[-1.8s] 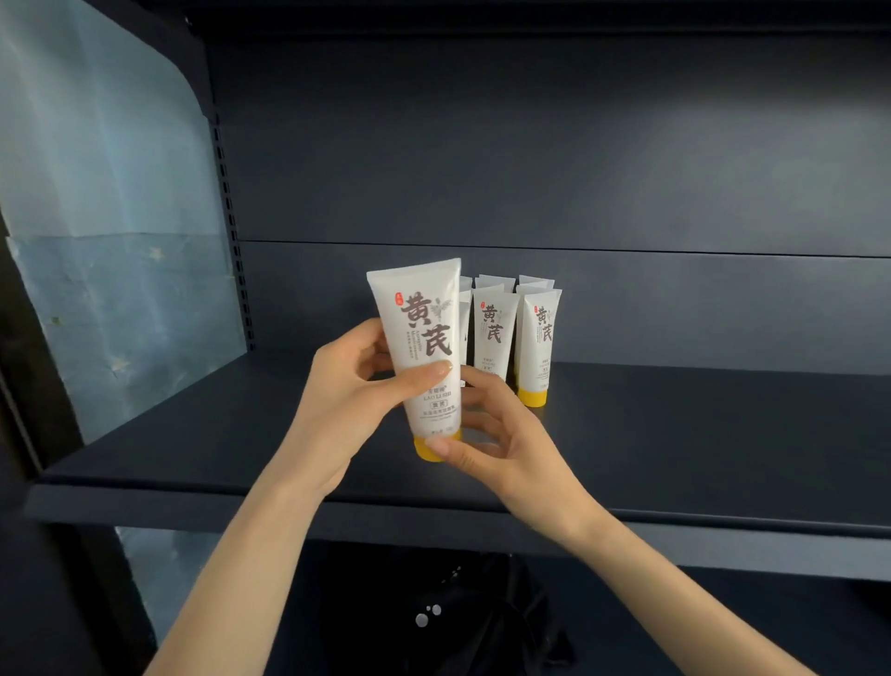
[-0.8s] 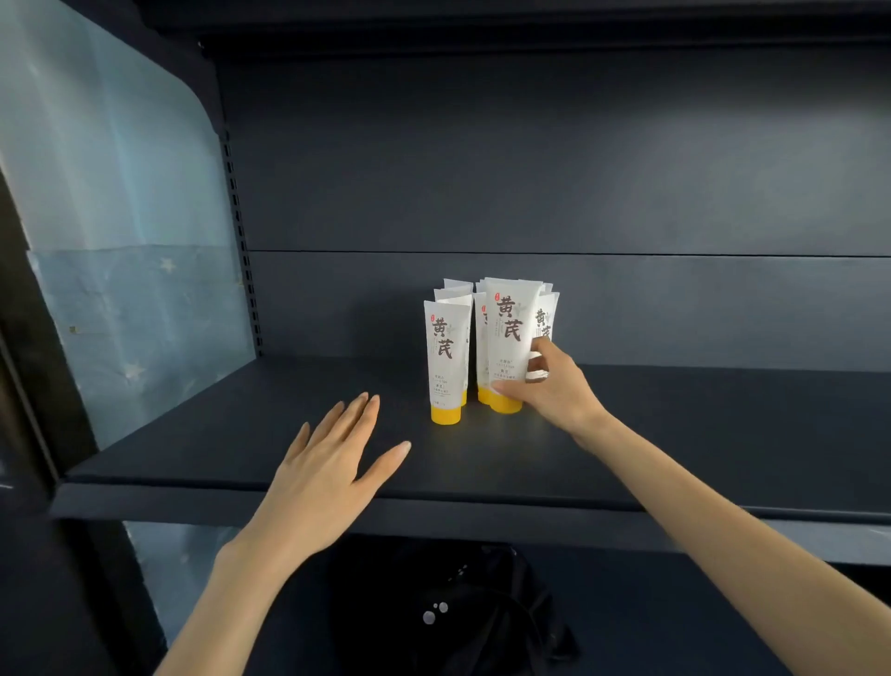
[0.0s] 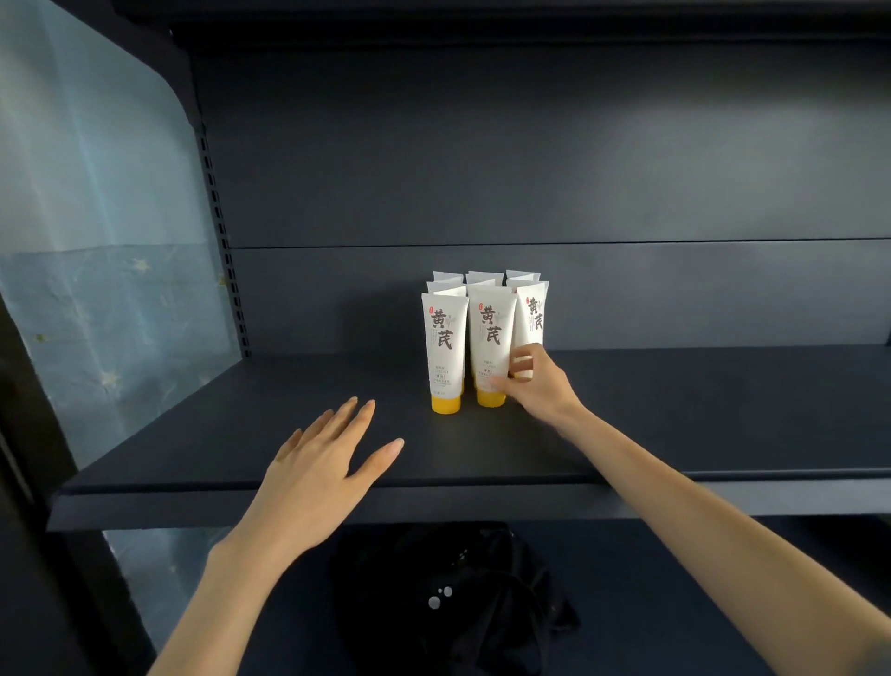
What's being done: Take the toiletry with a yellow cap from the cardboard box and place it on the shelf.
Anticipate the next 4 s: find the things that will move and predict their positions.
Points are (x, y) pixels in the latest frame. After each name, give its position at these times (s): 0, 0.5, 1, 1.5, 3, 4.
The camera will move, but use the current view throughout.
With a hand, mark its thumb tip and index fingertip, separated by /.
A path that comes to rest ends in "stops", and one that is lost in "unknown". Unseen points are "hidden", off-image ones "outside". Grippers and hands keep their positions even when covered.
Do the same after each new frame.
left hand: (393, 443)/(372, 389) (418, 448)/(403, 395) (638, 557)/(587, 465) outside outside outside
right hand: (488, 376)/(511, 354) (654, 447)/(677, 390) outside outside outside outside

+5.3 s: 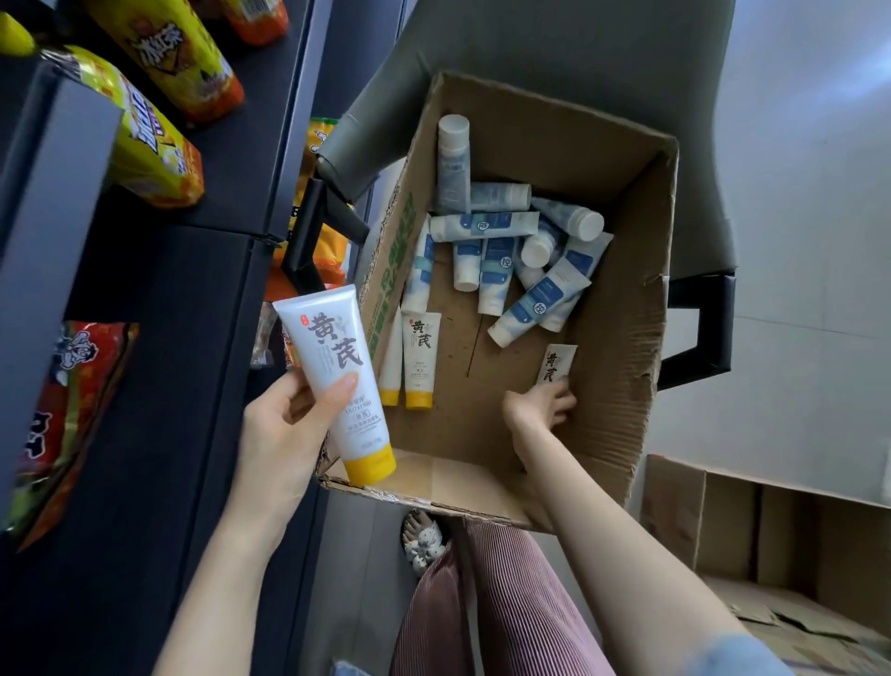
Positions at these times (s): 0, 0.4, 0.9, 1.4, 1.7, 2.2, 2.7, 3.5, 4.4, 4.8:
white tube with yellow cap: (341, 385) (339, 373) (347, 375) (230, 482) hidden hidden hidden hidden hidden hidden
white tube with yellow cap: (554, 371) (538, 371) (531, 378) (493, 375) (381, 640) hidden hidden hidden hidden hidden
left hand: (348, 379)/(349, 358) (348, 372)/(346, 349) (356, 373)/(351, 352) (265, 452)/(248, 421) outside unknown
right hand: (508, 396)/(564, 380) (519, 405)/(558, 382) (520, 385)/(544, 364) (477, 400)/(498, 331) outside/(396, 489) unknown

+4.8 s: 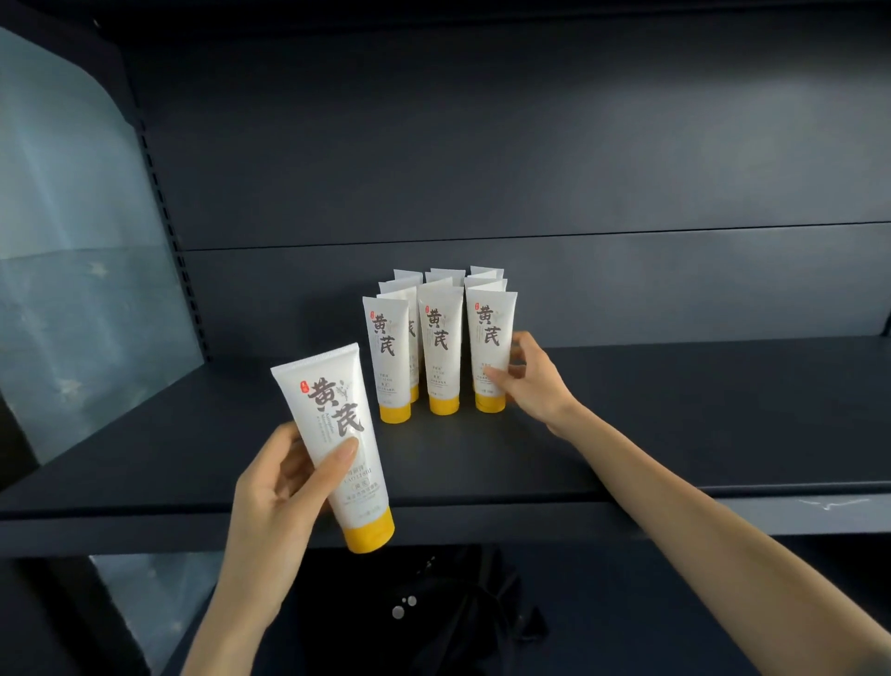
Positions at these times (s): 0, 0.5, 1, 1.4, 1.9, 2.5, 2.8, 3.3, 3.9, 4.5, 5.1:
white tube with yellow cap: (341, 447) (335, 409) (407, 385) (399, 378) (372, 381) (380, 375) (376, 379) (376, 379) hidden hidden hidden
left hand: (349, 454)/(346, 424) (345, 418)/(341, 391) (432, 405)/(410, 378) (382, 431)/(377, 374) (236, 538)/(203, 452) (210, 556)/(196, 454) (282, 567)/(274, 468) (526, 638)/(483, 510) outside/(773, 675) outside outside
right hand: (486, 369)/(497, 340) (511, 352)/(525, 320) (404, 456)/(441, 358) (383, 441)/(417, 357) (353, 421)/(389, 365) (363, 416)/(403, 368) (437, 432)/(469, 384) (780, 614)/(808, 521) outside outside outside

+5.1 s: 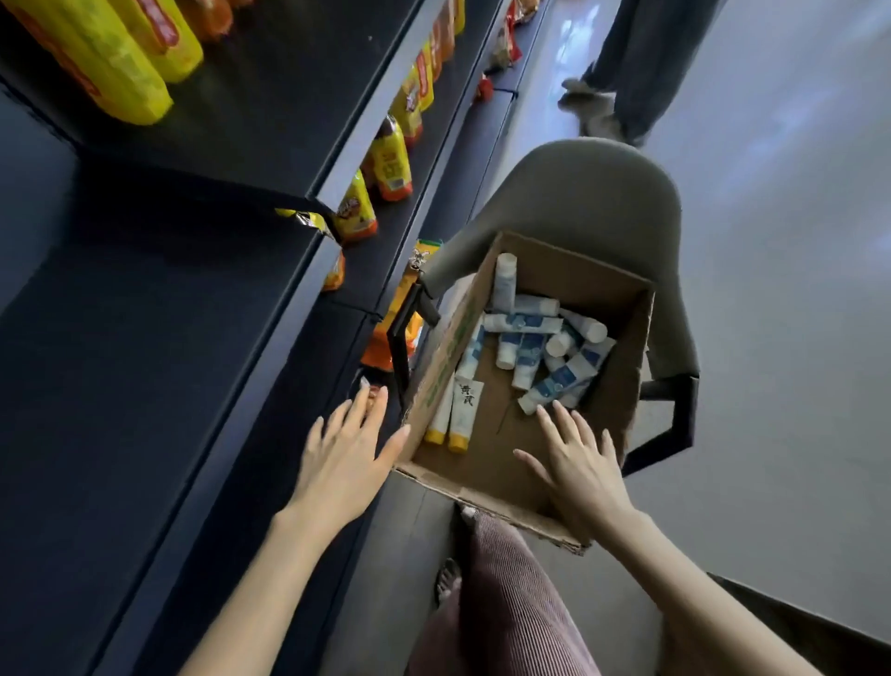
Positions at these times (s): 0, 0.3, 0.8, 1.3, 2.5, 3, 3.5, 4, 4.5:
white tube with yellow cap: (464, 414) (464, 414) (462, 411) (468, 410) (386, 376) (379, 372) (392, 379) (377, 407) (218, 453)
white tube with yellow cap: (441, 411) (441, 411) (441, 411) (441, 411) (441, 411) (442, 413) (462, 409) (480, 406) (405, 369)
left hand: (402, 424)/(380, 377) (424, 391)/(406, 352) (426, 392)/(409, 354) (435, 393)/(414, 357) (395, 372)/(387, 368) (385, 369)/(379, 360) (398, 374)/(392, 360) (395, 407)/(381, 388) (256, 477)/(215, 387)
right hand: (517, 448)/(541, 399) (474, 426)/(499, 394) (451, 423)/(466, 421) (460, 416)/(467, 427) (453, 391)/(465, 381) (439, 401)/(455, 398) (456, 407)/(462, 406) (479, 399)/(471, 396) (424, 368)/(385, 328)

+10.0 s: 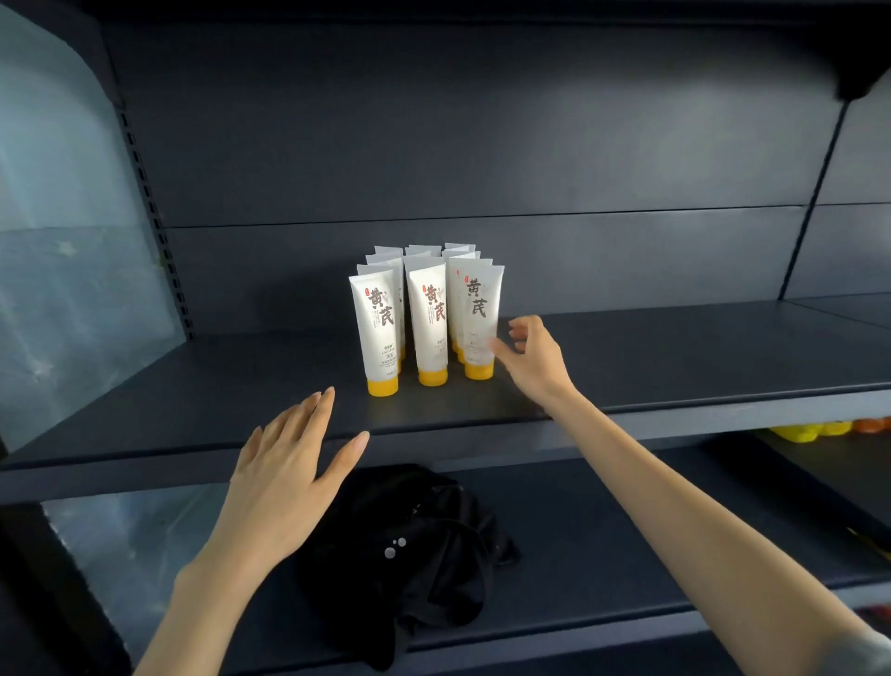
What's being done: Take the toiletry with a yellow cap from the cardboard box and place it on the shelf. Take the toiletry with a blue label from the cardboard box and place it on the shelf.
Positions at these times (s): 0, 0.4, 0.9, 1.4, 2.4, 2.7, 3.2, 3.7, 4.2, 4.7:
left hand: (359, 439)/(328, 380) (431, 481)/(398, 411) (692, 570)/(618, 476) outside outside outside outside outside outside outside
right hand: (491, 337)/(512, 321) (607, 451)/(628, 397) outside outside outside outside outside outside outside outside

